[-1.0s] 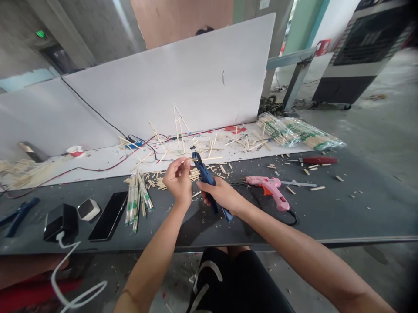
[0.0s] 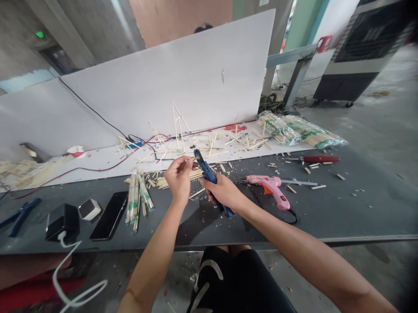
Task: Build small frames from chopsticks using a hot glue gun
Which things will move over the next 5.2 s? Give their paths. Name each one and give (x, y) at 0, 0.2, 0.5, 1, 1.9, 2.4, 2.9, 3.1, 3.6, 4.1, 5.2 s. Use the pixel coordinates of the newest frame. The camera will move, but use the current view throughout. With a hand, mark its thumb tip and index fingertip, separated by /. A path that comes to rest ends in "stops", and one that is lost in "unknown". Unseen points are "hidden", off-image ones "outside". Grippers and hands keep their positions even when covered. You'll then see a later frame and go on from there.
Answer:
blue cutting pliers: (210, 177) (210, 176) (210, 177) (210, 176) (210, 176) (211, 176) (211, 177) (211, 177) (228, 158) (251, 149) (244, 153)
wooden chopstick: (192, 159) (192, 159) (192, 160) (194, 159) (194, 160) (194, 160) (194, 159) (195, 160) (203, 164) (241, 149) (232, 154)
left hand: (193, 158)/(190, 158) (193, 158)/(190, 159) (193, 159)/(190, 159) (194, 159)/(192, 160) (195, 160)/(192, 160) (196, 159)/(193, 158) (194, 159)/(191, 158) (197, 160)/(193, 159) (194, 159)/(190, 158) (206, 166)/(209, 170) (210, 170)/(210, 166)
right hand: (200, 179)/(207, 187) (200, 179)/(207, 188) (200, 180)/(207, 187) (201, 180)/(208, 191) (202, 180)/(208, 187) (203, 179)/(209, 185) (202, 180)/(209, 190) (202, 180)/(210, 190) (210, 166)/(216, 166) (227, 154)/(236, 153) (219, 162)/(225, 159)

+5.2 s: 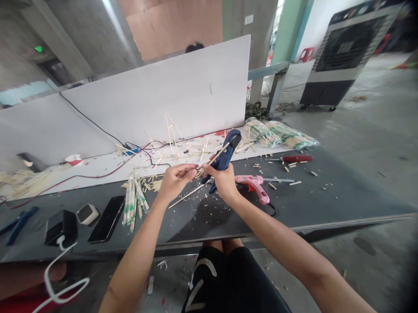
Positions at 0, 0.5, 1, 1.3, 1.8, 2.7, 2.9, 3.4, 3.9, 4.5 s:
blue cutting pliers: (225, 155) (233, 148) (232, 148) (221, 149) (228, 147) (321, 139) (283, 134) (226, 148) (274, 135) (270, 135)
wooden chopstick: (216, 156) (202, 151) (192, 145) (207, 152) (218, 150) (295, 136) (264, 134) (214, 155) (258, 136) (255, 136)
left hand: (197, 170)/(198, 168) (200, 166)/(199, 169) (194, 162)/(194, 164) (205, 169)/(206, 172) (189, 161)/(192, 164) (182, 179)/(186, 179) (189, 179)/(191, 169) (213, 180)/(216, 173) (181, 162)/(183, 164) (170, 174)/(173, 163)
right hand: (205, 164)/(210, 161) (216, 156)/(221, 153) (220, 155)/(224, 153) (208, 162)/(214, 159) (210, 160)/(217, 158) (277, 136)/(290, 139) (253, 138)/(265, 137) (208, 160)/(214, 155) (246, 141)/(255, 140) (242, 141)/(252, 139)

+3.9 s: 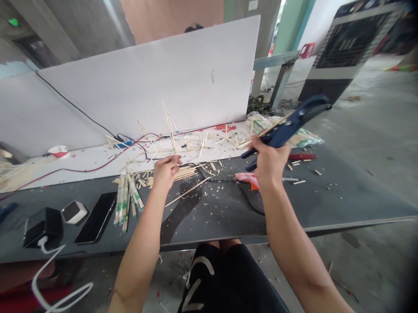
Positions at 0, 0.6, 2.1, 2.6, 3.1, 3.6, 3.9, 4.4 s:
blue cutting pliers: (286, 130) (282, 130) (213, 151) (229, 142) (219, 147) (245, 135) (273, 130) (256, 131)
wooden chopstick: (268, 130) (264, 131) (195, 146) (196, 146) (201, 149) (200, 153) (174, 142) (194, 144)
left hand: (180, 157)/(181, 160) (166, 170)/(170, 158) (201, 166)/(200, 167) (201, 166)/(201, 166) (205, 168)/(206, 168) (195, 162)/(193, 161) (179, 154)/(176, 153) (197, 163)/(195, 159)
right hand: (253, 136)/(263, 135) (250, 136)/(261, 134) (203, 169)/(207, 163) (213, 159)/(218, 154) (207, 166)/(212, 159) (229, 150)/(234, 146) (248, 140)/(253, 134) (235, 146)/(240, 138)

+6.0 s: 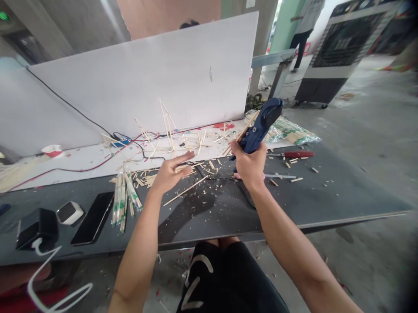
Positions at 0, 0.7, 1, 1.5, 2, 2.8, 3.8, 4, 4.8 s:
blue cutting pliers: (257, 132) (241, 138) (253, 134) (261, 131) (222, 144) (225, 144) (224, 147) (225, 147) (225, 158)
wooden chopstick: (240, 136) (227, 142) (236, 136) (239, 139) (212, 153) (213, 152) (208, 151) (209, 151) (206, 154)
left hand: (191, 165)/(195, 157) (216, 176)/(217, 170) (204, 167)/(203, 170) (177, 156)/(178, 149) (184, 156)/(191, 148) (194, 149)/(194, 150) (212, 172)/(210, 173) (212, 174)/(210, 174) (207, 174)/(205, 176)
right hand: (232, 141)/(238, 139) (219, 149)/(225, 147) (228, 143)/(233, 142) (235, 139)/(240, 137) (208, 159)/(213, 154) (209, 158)/(214, 154) (205, 161)/(211, 154) (206, 161)/(211, 154) (218, 166)/(223, 170)

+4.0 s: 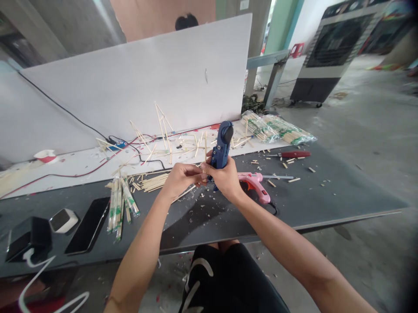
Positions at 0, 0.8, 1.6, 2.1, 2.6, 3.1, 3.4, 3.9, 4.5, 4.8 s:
blue cutting pliers: (221, 150) (222, 160) (223, 186) (220, 187) (221, 186) (220, 198) (222, 202) (234, 200) (261, 171) (259, 172)
wooden chopstick: (206, 154) (203, 157) (210, 159) (210, 162) (212, 164) (213, 176) (218, 181) (218, 172) (218, 172) (219, 168)
short chopstick piece: hidden hidden hidden hidden hidden hidden hidden (199, 186) (206, 181) (206, 182)
left hand: (209, 177)/(208, 177) (204, 177)/(202, 180) (206, 181)/(205, 185) (203, 182)/(203, 187) (201, 184)/(200, 190) (199, 193)/(199, 198) (203, 199)/(203, 203) (205, 201)/(202, 204) (212, 182)/(209, 184) (215, 170)/(213, 174)
right hand: (202, 164)/(208, 157) (215, 169)/(221, 172) (215, 193)/(227, 196) (210, 196)/(226, 199) (219, 195)/(230, 196) (215, 211)/(226, 208) (218, 213)/(230, 209) (233, 214)/(241, 214) (249, 182)/(254, 185) (252, 183)/(252, 184)

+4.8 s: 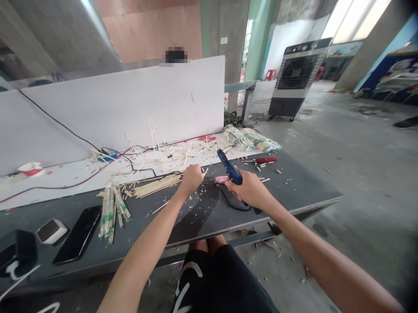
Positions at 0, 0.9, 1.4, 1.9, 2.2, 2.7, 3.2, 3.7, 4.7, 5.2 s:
blue cutting pliers: (233, 173) (211, 172) (212, 180) (206, 184) (208, 185) (210, 186) (218, 210) (208, 215) stops
wooden chopstick: (205, 173) (202, 175) (203, 190) (197, 196) (196, 198) (198, 197) (190, 195) (194, 199) stops
short chopstick piece: (193, 184) (192, 186) (187, 206) (196, 211) (198, 211) (199, 210) (190, 205) (190, 208) hidden hidden
left hand: (202, 175)/(200, 179) (200, 184)/(194, 193) (189, 200)/(190, 203) (201, 209)/(202, 211) (202, 209)/(203, 213) (205, 212)/(204, 211) (195, 208)/(193, 207) (191, 209)/(195, 216) (186, 211)/(191, 218) (188, 215)/(191, 223)
right hand: (228, 181)/(229, 183) (200, 180)/(203, 180) (202, 189)/(205, 188) (198, 200)/(201, 198) (199, 202)/(201, 197) (201, 201)/(204, 197) (214, 217)/(219, 218) (205, 223)/(212, 226) (205, 229)/(210, 229) (207, 232)/(215, 231)

